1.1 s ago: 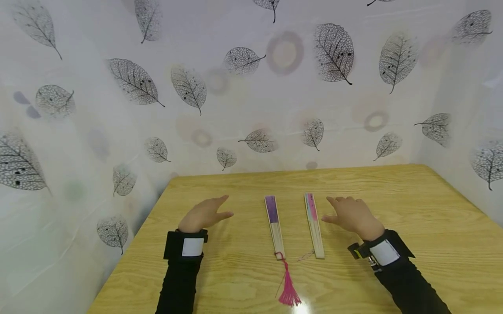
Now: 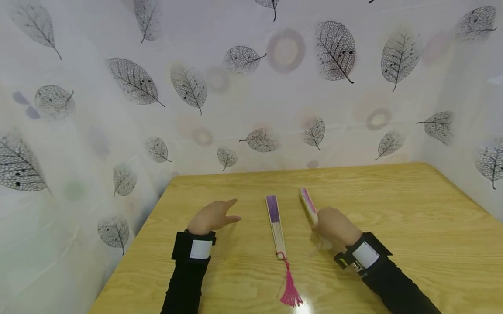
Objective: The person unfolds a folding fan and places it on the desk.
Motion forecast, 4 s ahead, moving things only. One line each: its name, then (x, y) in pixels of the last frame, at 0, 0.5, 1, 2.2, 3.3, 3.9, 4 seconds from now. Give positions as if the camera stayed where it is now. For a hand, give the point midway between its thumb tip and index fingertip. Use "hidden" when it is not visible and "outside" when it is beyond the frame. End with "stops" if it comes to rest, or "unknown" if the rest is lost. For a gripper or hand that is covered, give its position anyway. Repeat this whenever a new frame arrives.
pink and white folding fan: (314, 215) (304, 192) (296, 181) stops
left hand: (239, 209) (296, 200) (295, 192) (291, 195) stops
right hand: (319, 229) (308, 210) (299, 201) (294, 198) (296, 196) stops

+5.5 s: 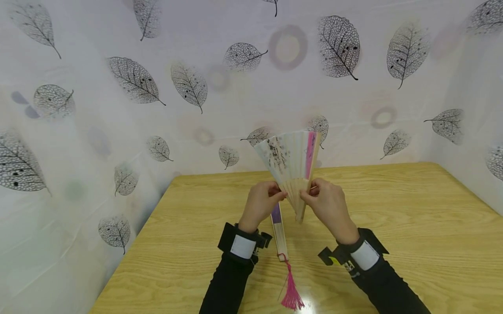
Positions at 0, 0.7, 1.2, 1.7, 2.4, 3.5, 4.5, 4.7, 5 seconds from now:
pink and white folding fan: (294, 173) (295, 172) (295, 169) (294, 170) (295, 169) (295, 165) (293, 162) stops
right hand: (304, 192) (307, 190) (307, 190) (306, 189) (308, 190) (311, 188) (312, 185) stops

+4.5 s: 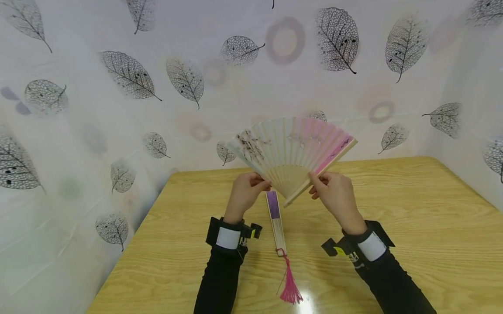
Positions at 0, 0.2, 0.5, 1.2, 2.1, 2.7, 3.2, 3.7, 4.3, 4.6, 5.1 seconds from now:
pink and white folding fan: (291, 158) (291, 158) (291, 156) (290, 154) (290, 150) (290, 149) (290, 148) (289, 146) stops
left hand: (270, 182) (270, 182) (270, 181) (269, 180) (266, 179) (265, 179) (265, 178) (264, 177) (262, 175) stops
right hand: (310, 180) (310, 181) (312, 180) (313, 178) (315, 175) stops

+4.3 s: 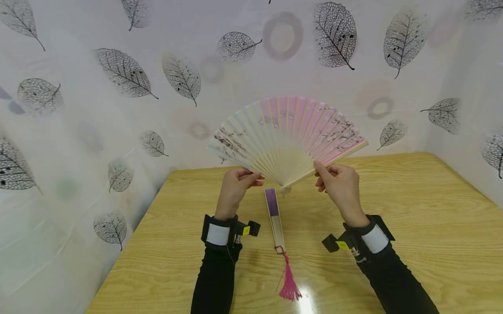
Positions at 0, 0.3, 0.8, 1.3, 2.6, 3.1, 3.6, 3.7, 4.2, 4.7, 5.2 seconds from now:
pink and white folding fan: (286, 141) (285, 141) (284, 141) (282, 139) (277, 133) (277, 133) (276, 133) (276, 133) (274, 132) (277, 134) (304, 133)
left hand: (260, 173) (259, 173) (258, 172) (255, 171) (249, 168) (248, 167) (247, 167) (247, 167) (246, 166) (249, 166) (272, 166)
right hand: (316, 170) (315, 170) (315, 170) (313, 171) (313, 168) (312, 168) (311, 168) (311, 168) (311, 168) (317, 167) (366, 154)

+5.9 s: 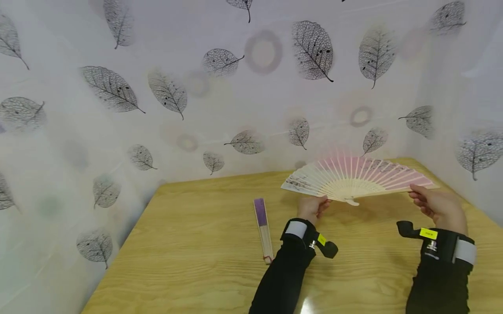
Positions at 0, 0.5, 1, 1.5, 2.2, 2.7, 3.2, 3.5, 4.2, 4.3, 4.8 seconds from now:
pink and white folding fan: (352, 178) (354, 194) (349, 194) stops
purple folding fan with tassel: (263, 229) (263, 229) (263, 229) (263, 229) (263, 224) (261, 189) (268, 184) (268, 183) stops
left hand: (328, 196) (330, 210) (310, 196) (247, 195) (246, 199) (267, 194) (271, 189) stops
right hand: (409, 187) (407, 203) (379, 190) (282, 216) (263, 234) (269, 206) (272, 195) (274, 194) (278, 193) stops

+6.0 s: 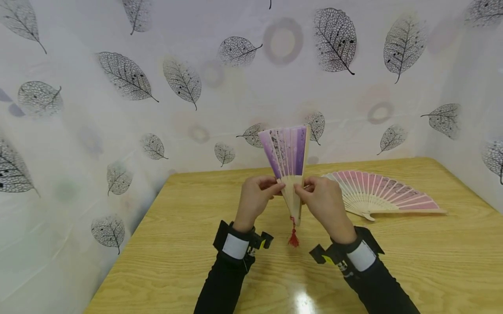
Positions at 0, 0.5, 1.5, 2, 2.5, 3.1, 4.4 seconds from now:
purple folding fan with tassel: (290, 174) (290, 170) (291, 167) (291, 164) (291, 162) (293, 160) (295, 155)
left hand: (284, 183) (282, 181) (280, 180) (278, 180) stops
right hand: (298, 188) (299, 186) (301, 185) (304, 183) (305, 183) (308, 182) (311, 178)

